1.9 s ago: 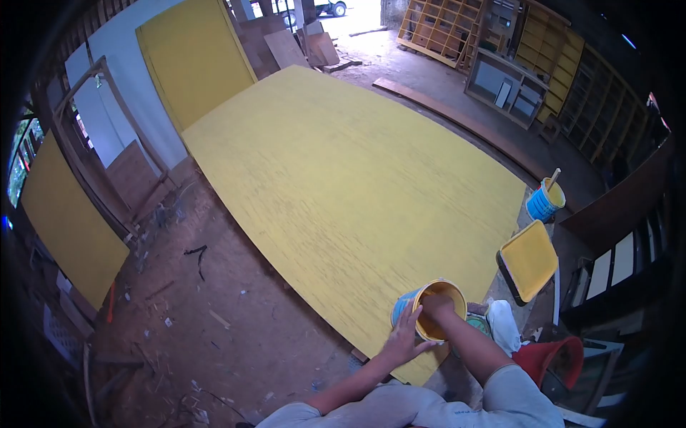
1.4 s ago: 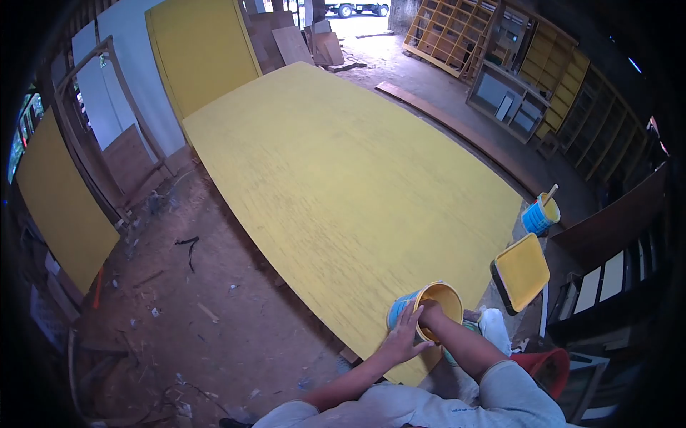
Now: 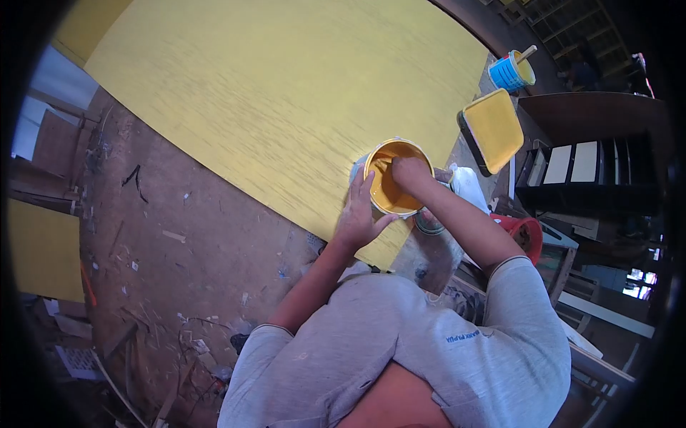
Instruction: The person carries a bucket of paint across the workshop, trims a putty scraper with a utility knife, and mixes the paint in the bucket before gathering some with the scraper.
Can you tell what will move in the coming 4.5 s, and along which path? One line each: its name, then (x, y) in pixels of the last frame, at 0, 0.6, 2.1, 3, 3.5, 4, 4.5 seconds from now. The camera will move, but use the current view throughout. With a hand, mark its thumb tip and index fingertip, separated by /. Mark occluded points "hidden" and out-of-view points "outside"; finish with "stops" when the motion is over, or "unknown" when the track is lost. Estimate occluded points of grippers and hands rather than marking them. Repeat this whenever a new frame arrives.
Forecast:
green putty scraper: (384, 164) hidden hidden hidden (390, 186) (411, 186) (429, 207)
left hand: (395, 217)/(371, 171) (395, 215)/(372, 171) (411, 214)/(384, 169) (410, 215)/(387, 168) (400, 216)/(378, 168) (390, 196)/(370, 159) (381, 154)/(383, 142)
right hand: (397, 171)/(399, 172) (395, 180)/(398, 176) (406, 197)/(403, 196) (393, 196)/(393, 193) (388, 198)/(389, 193) (424, 199)/(414, 188) (438, 222)/(426, 207)

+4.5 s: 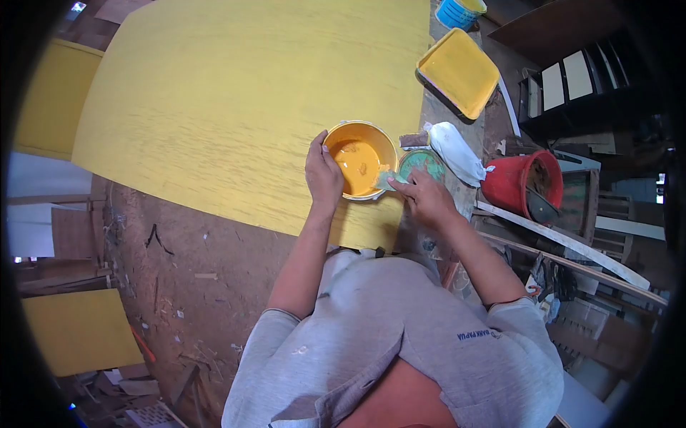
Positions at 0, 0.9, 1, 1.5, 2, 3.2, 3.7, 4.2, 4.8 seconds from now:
blue and white bucket of yellow paint: (359, 160) (362, 161) (362, 162) (362, 161) (362, 161) (404, 178) (407, 175) (413, 184) (523, 248)
green putty scraper: (394, 182) (407, 195) (416, 203) (422, 200) (399, 199) (422, 212) (415, 215) (437, 218) (547, 270)
left hand: (324, 148)/(324, 134) (328, 144)/(330, 132) (328, 144)/(331, 132) (331, 142)/(329, 132) (332, 143)/(334, 137) (391, 151)/(394, 141) (394, 150)/(397, 139) (394, 154)/(396, 145) (524, 226)/(522, 214)
right hand: (410, 194)/(391, 182) (425, 201)/(404, 196) (437, 207)/(411, 203) (430, 199)/(417, 199) (416, 211)/(399, 193) (437, 219)/(429, 217) (424, 221)/(417, 214) (441, 217)/(432, 222) (551, 269)/(544, 270)

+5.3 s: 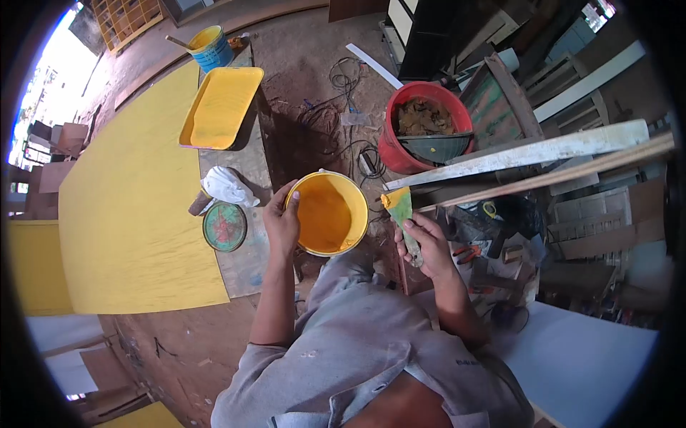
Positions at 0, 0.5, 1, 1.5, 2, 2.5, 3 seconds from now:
blue and white bucket of yellow paint: (326, 213) (315, 86) (294, 18) outside outside outside outside
green putty scraper: (404, 219) (390, 77) (359, 1) outside outside outside outside
left hand: (297, 191)/(296, 183) (290, 74)/(290, 70) (272, 13)/(273, 13) outside outside outside/(194, 1) outside/(166, 0)
right hand: (408, 222)/(398, 223) (391, 80)/(387, 78) (360, 3)/(358, 3) outside outside outside outside

